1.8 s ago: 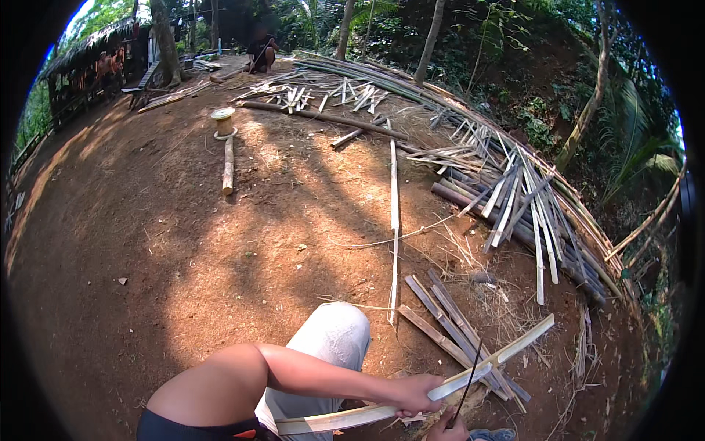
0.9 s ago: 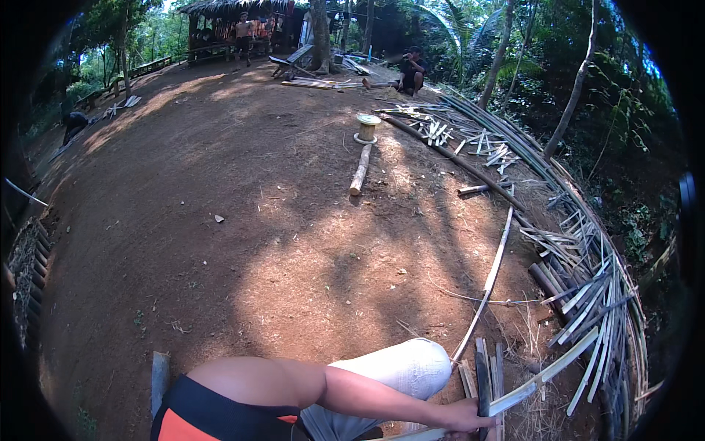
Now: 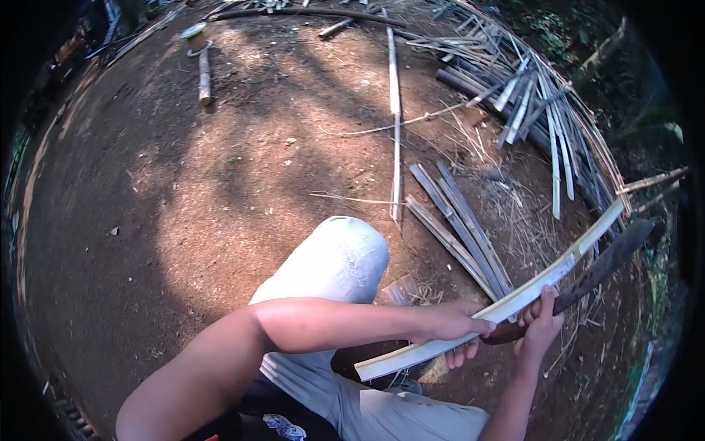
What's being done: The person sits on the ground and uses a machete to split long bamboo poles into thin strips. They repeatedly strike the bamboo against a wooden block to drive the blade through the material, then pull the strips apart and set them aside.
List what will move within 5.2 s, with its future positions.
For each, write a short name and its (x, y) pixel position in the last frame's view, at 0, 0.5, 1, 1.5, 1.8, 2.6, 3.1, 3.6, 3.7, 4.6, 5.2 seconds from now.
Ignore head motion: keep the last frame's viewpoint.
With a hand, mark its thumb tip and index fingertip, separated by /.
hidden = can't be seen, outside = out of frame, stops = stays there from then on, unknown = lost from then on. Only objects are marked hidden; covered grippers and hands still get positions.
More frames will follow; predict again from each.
machete with wooden handle: (578, 290) (443, 331) (508, 311) (455, 328) (490, 318) (478, 315) (499, 320) (486, 325) (545, 310) (525, 306) (504, 302)
split bamboo strip: (501, 311) (490, 313) (483, 320) (490, 313) (488, 302) (487, 317) (478, 321) (475, 316) (468, 323) (482, 315) (485, 313)
left hand: (492, 325)/(485, 333) (469, 361)/(459, 356) (458, 369)/(455, 352) (453, 356)/(456, 345) (452, 352)/(457, 339) (446, 367)/(446, 353) (440, 364)/(442, 348) (440, 361)/(443, 346) (439, 364)/(442, 348) (419, 365)/(422, 351) (416, 365)/(419, 351)
right hand: (549, 286)/(541, 299) (468, 347)/(478, 353) (502, 351)/(506, 352) (487, 350)/(492, 350) (504, 348)/(510, 347) (499, 350)/(500, 351) (507, 343)/(508, 344) (494, 340)/(498, 346) (523, 341)/(525, 347) (518, 343)/(519, 341) (513, 332)/(513, 330)

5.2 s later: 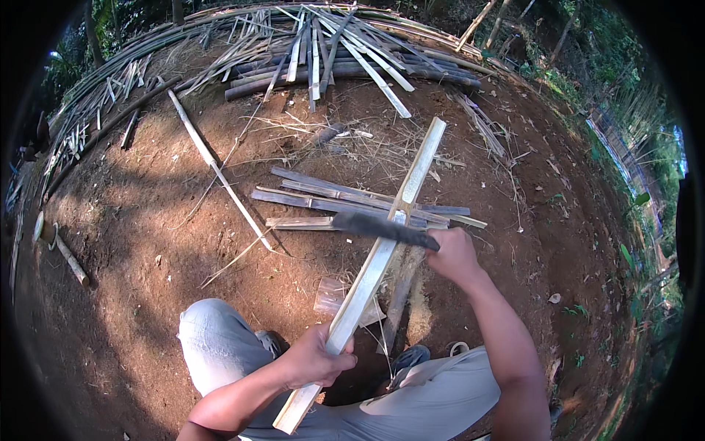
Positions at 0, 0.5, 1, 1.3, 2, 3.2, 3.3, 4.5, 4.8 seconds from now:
machete with wooden handle: (399, 234) (412, 224) (462, 201) (423, 215) (482, 207) (418, 182) (418, 180) (368, 213) (479, 163)
split bamboo strip: (373, 270) (382, 270) (389, 280) (384, 275) (417, 271) (325, 315) (326, 310) (309, 298) (311, 294)
left hand: (357, 362)/(346, 351) (357, 362)/(348, 351) (358, 371)/(349, 360) (352, 369)/(343, 358) (364, 374)/(351, 367) (352, 249)/(360, 259) (355, 241)/(366, 256) (349, 238)/(340, 252) (355, 249)/(344, 270)
right hand: (433, 246)/(431, 245) (442, 245)/(441, 241) (465, 227)/(463, 227) (453, 232)/(453, 232) (468, 228)/(475, 234) (379, 209)/(377, 220) (379, 207)/(376, 218) (377, 234)/(408, 224) (457, 175)/(460, 207)

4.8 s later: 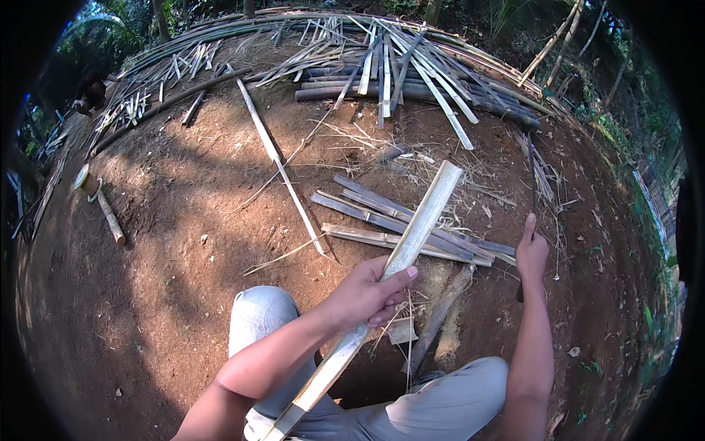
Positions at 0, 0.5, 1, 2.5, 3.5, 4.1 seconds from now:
machete with wooden handle: (533, 209) (411, 252) (454, 244) (488, 215) (402, 236) (294, 274)
split bamboo strip: (372, 303) (374, 311) (369, 318) (362, 306) (382, 319) (275, 346)
left hand: (422, 270)/(407, 286) (410, 268)/(409, 285) (409, 268)/(406, 286) (400, 251)/(399, 272) (418, 237)/(432, 263) (184, 388)/(186, 355)
right hand: (513, 218)/(509, 247) (431, 279)/(458, 276) (459, 259)/(484, 253) (490, 227)/(487, 250) outside outside

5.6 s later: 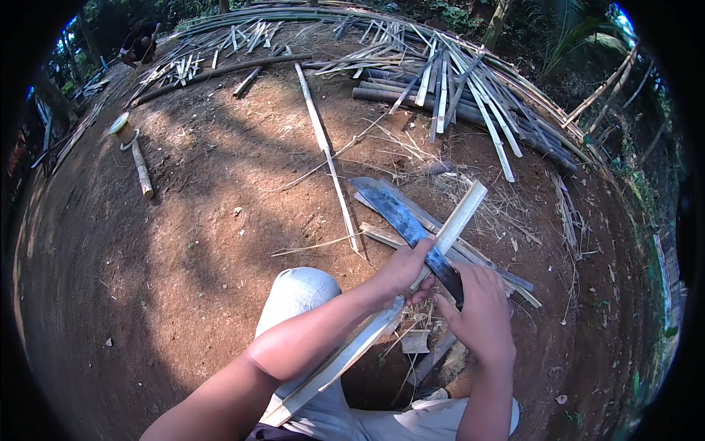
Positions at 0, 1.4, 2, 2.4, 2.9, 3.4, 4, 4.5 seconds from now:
machete with wooden handle: (424, 245) (546, 258) (497, 237) (459, 255) (443, 259) (437, 274) (463, 256) (545, 233)
split bamboo strip: (391, 311) (450, 314) (431, 315) (427, 314) (431, 295) (434, 292) (441, 294) (453, 319)
left hand: (433, 237)/(436, 274) (445, 288)/(457, 330) (456, 283)/(464, 301) (455, 279)/(457, 290) (442, 276)/(450, 289) (445, 289)/(442, 297) (450, 305)/(434, 309) (457, 330)/(443, 333)
right hand: (445, 292)/(459, 263) (533, 250)/(523, 266) (495, 264)/(485, 272) (464, 284)/(477, 292) (453, 293)/(467, 289) (447, 291)/(476, 288) (479, 269)/(498, 277) (534, 247)/(528, 273)

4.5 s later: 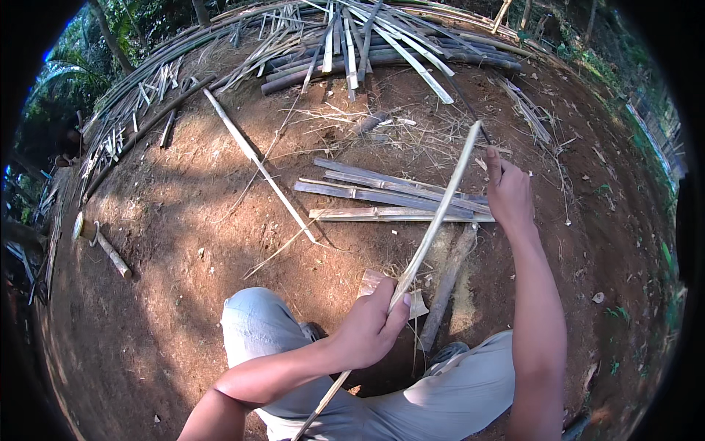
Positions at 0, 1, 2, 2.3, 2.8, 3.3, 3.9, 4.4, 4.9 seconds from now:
machete with wooden handle: (488, 141) (385, 231) (420, 224) (402, 240) (308, 327) (316, 334) (314, 332) (379, 294) (396, 307)
split bamboo strip: (403, 287) (292, 207) (344, 296) (347, 298) (341, 332) (346, 317) (341, 308) (330, 303) (335, 292)
left hand: (409, 298)/(399, 305) (279, 190)/(296, 187) (248, 205)/(270, 261) (230, 220)/(257, 274) (249, 373)/(284, 376) (254, 395)/(286, 397) (230, 368)/(268, 379) (204, 332)/(244, 352) (204, 299)/(239, 330)
right hand: (478, 162)/(490, 193) (359, 280)/(370, 264) (396, 244)/(400, 253) (393, 249)/(388, 270) (349, 359)/(356, 362) (353, 355)/(364, 362) (360, 335)/(368, 346) (376, 312)/(381, 326) (393, 314)/(394, 331)

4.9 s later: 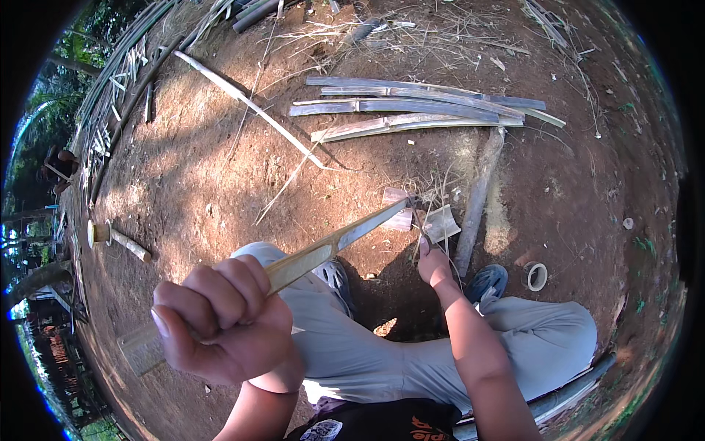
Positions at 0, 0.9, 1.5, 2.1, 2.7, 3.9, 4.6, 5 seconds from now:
machete with wooden handle: (421, 229) (399, 190) (381, 160) (390, 203) (389, 221) (390, 222) (442, 194) (528, 179)
split bamboo strip: (319, 252) (89, 266) (406, 43) (489, 144) (424, 168) (320, 162) (315, 212) (288, 135)
left hand: (145, 311)/(202, 331) (58, 272)/(70, 214) (302, 317)/(252, 299) (279, 327)/(252, 324) (394, 293)/(370, 301) (221, 155)/(204, 136) (304, 212)/(292, 199) (314, 124)/(310, 134)
right hand: (418, 238)/(421, 256) (363, 181)/(379, 154) (373, 186)/(380, 189) (375, 221)/(377, 224) (380, 219)/(371, 239) (384, 268)/(390, 254) (442, 220)/(448, 205) (522, 226)/(484, 212)

